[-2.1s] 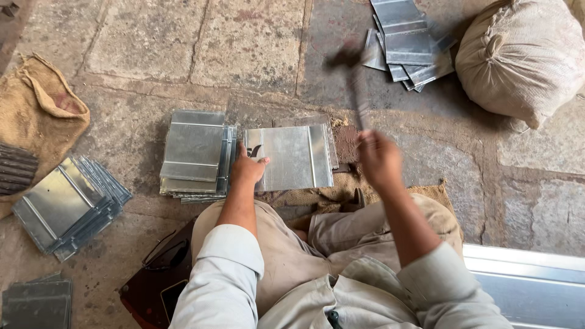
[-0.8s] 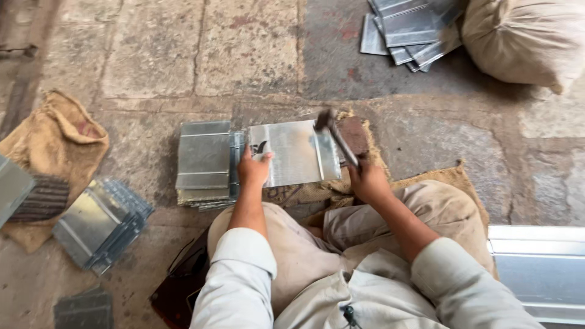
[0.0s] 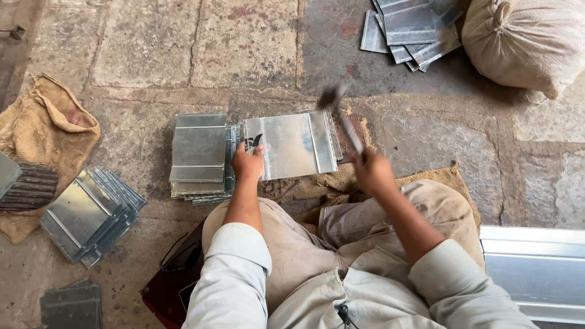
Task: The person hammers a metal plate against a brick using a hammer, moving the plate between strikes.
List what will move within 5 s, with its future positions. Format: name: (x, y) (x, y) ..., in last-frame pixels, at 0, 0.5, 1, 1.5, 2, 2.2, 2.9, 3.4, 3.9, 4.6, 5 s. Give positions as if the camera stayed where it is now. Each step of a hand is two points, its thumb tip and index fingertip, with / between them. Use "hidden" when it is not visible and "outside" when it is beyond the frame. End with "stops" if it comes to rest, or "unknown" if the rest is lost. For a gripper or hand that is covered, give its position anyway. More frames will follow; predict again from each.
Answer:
hammer with dark handle: (346, 123) (472, 167) (536, 97) (338, 134) (454, 165) (338, 140) (339, 159) (536, 181) (439, 72) (383, 105) (410, 170)
right hand: (354, 156)/(359, 165) (411, 153)/(394, 151) (489, 125)/(470, 113) (353, 171)/(360, 177) (400, 156)/(398, 151) (355, 175)/(362, 179) (354, 169)/(357, 179) (488, 169)/(448, 153) (446, 115)/(431, 133) (378, 145)/(385, 147) (373, 184)/(362, 177)

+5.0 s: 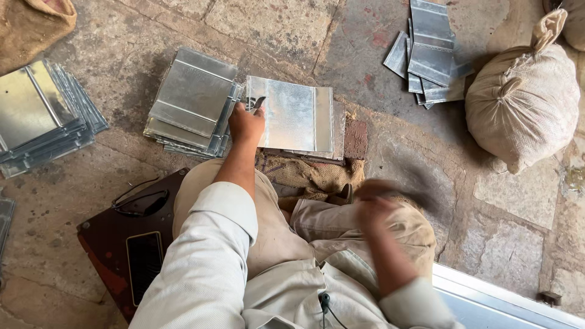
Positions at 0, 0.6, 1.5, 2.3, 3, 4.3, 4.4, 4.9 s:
hammer with dark handle: (402, 192) (401, 184) (343, 130) (333, 109) (349, 133) (358, 143) (343, 147) (349, 148)
ridged metal plate with black marking: (289, 115) (286, 115) (289, 123) (288, 127) stops
left hand: (260, 110)/(242, 106) (258, 108)/(240, 105) (269, 116)/(242, 105) (267, 119)/(241, 109) (264, 123)/(243, 110) (263, 118)/(245, 106) stops
right hand: (365, 193)/(353, 183) (365, 194)/(356, 186) (342, 146)/(343, 165) (338, 131)/(336, 147) (352, 147)/(352, 159) (358, 159)/(355, 166) (350, 164)/(350, 175) (353, 171)/(354, 184)

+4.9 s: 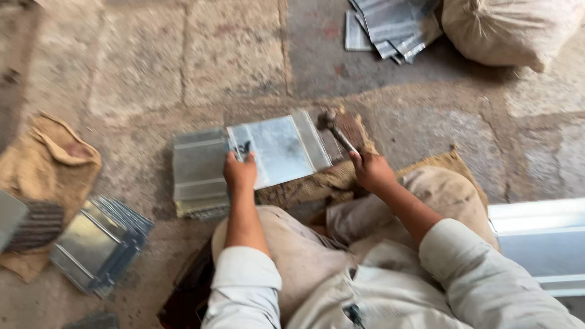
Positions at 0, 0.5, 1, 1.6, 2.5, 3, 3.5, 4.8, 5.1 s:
hammer with dark handle: (340, 137) (339, 149) (337, 137) (361, 154) (370, 131) (494, 93) (426, 79) (329, 116) (478, 125)
ridged metal plate with black marking: (278, 149) (275, 147) (271, 147) (289, 150) (292, 164) stops
left hand: (252, 152)/(235, 152) (249, 150)/(234, 152) (241, 154)/(230, 155) (247, 170)/(247, 151) (276, 169)/(239, 171) (279, 169)/(243, 171) (279, 173)/(241, 173) stops
right hand: (353, 155)/(363, 165) (351, 161)/(361, 174) (348, 152)/(354, 167) (364, 156)/(365, 174) (378, 162)/(382, 163) (405, 123)/(405, 118) (432, 91)/(404, 96) (346, 150)/(351, 151) (442, 141)/(426, 124)

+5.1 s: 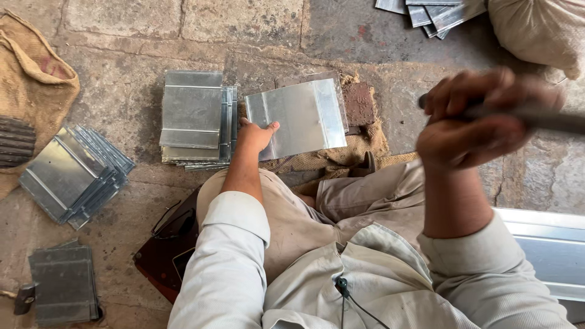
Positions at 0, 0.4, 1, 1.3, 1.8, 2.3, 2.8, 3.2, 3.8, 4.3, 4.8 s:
hammer with dark handle: (539, 117) (363, 72) (335, 112) (474, 70) (342, 94) (516, 124) (524, 71) (337, 113) (387, 113) (537, 118) (386, 47)
right hand: (486, 128)/(472, 104) (367, 113)/(369, 124) (349, 130)/(352, 132) (450, 76)/(438, 76) (355, 130)/(363, 135) (389, 110)/(381, 106) (457, 105)/(445, 91) (350, 118)/(350, 126) (368, 128)/(364, 140) (516, 149)/(491, 119) (396, 91)/(390, 103)

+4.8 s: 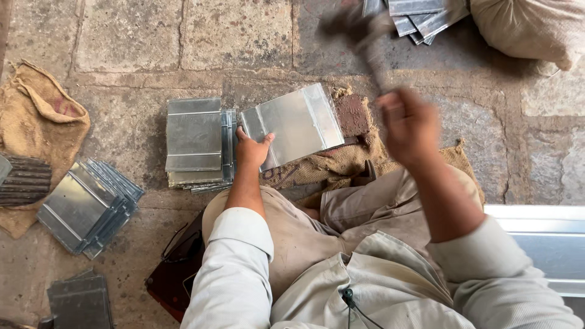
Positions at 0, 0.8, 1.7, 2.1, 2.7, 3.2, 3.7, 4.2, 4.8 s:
hammer with dark handle: (370, 59) (475, 67) (495, 150) (366, 77) (351, 108) (365, 128) (511, 106) (366, 75) (362, 103)
left hand: (272, 138)/(237, 129) (276, 139)/(238, 128) (273, 138)/(237, 126) (271, 135)/(239, 126) (267, 131)/(242, 129) (275, 130)/(244, 129) (270, 127)/(243, 130) stops
right hand: (384, 98)/(380, 110) (474, 98)/(447, 92) (434, 155)/(422, 135) (383, 110)/(379, 118) (362, 138)/(364, 141) (367, 148)/(365, 140) (452, 135)/(447, 112) (384, 113)/(386, 100) (373, 131)/(374, 139)

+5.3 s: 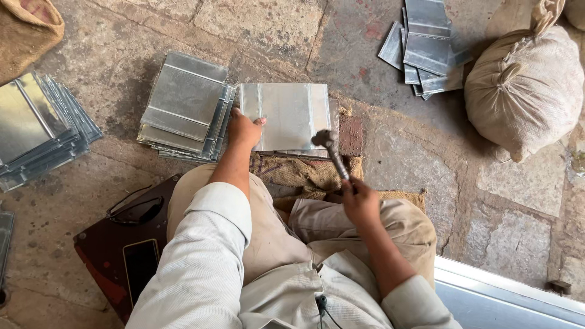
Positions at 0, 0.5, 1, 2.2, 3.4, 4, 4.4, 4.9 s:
hammer with dark handle: (335, 160) (334, 165) (343, 156) (388, 111) (350, 146) (353, 143) (347, 149) (366, 166)
ridged metal plate with black marking: (284, 117) (285, 116) (284, 118) (286, 130) (275, 123) (444, 35) (423, 66) (423, 66)
left hand: (264, 118)/(238, 112) (262, 119)/(237, 112) (263, 122)/(238, 112) (263, 130)/(244, 119) (245, 114)/(248, 116) (422, 82)/(405, 77) (230, 96)/(224, 97) (160, 108)/(165, 126)
right hand: (344, 182)/(349, 178) (343, 187)/(345, 184) (350, 180)/(352, 177) (383, 143)/(384, 130) (342, 167)/(349, 167) (342, 176)/(356, 155) (336, 177)/(349, 160) (352, 180)/(373, 162)

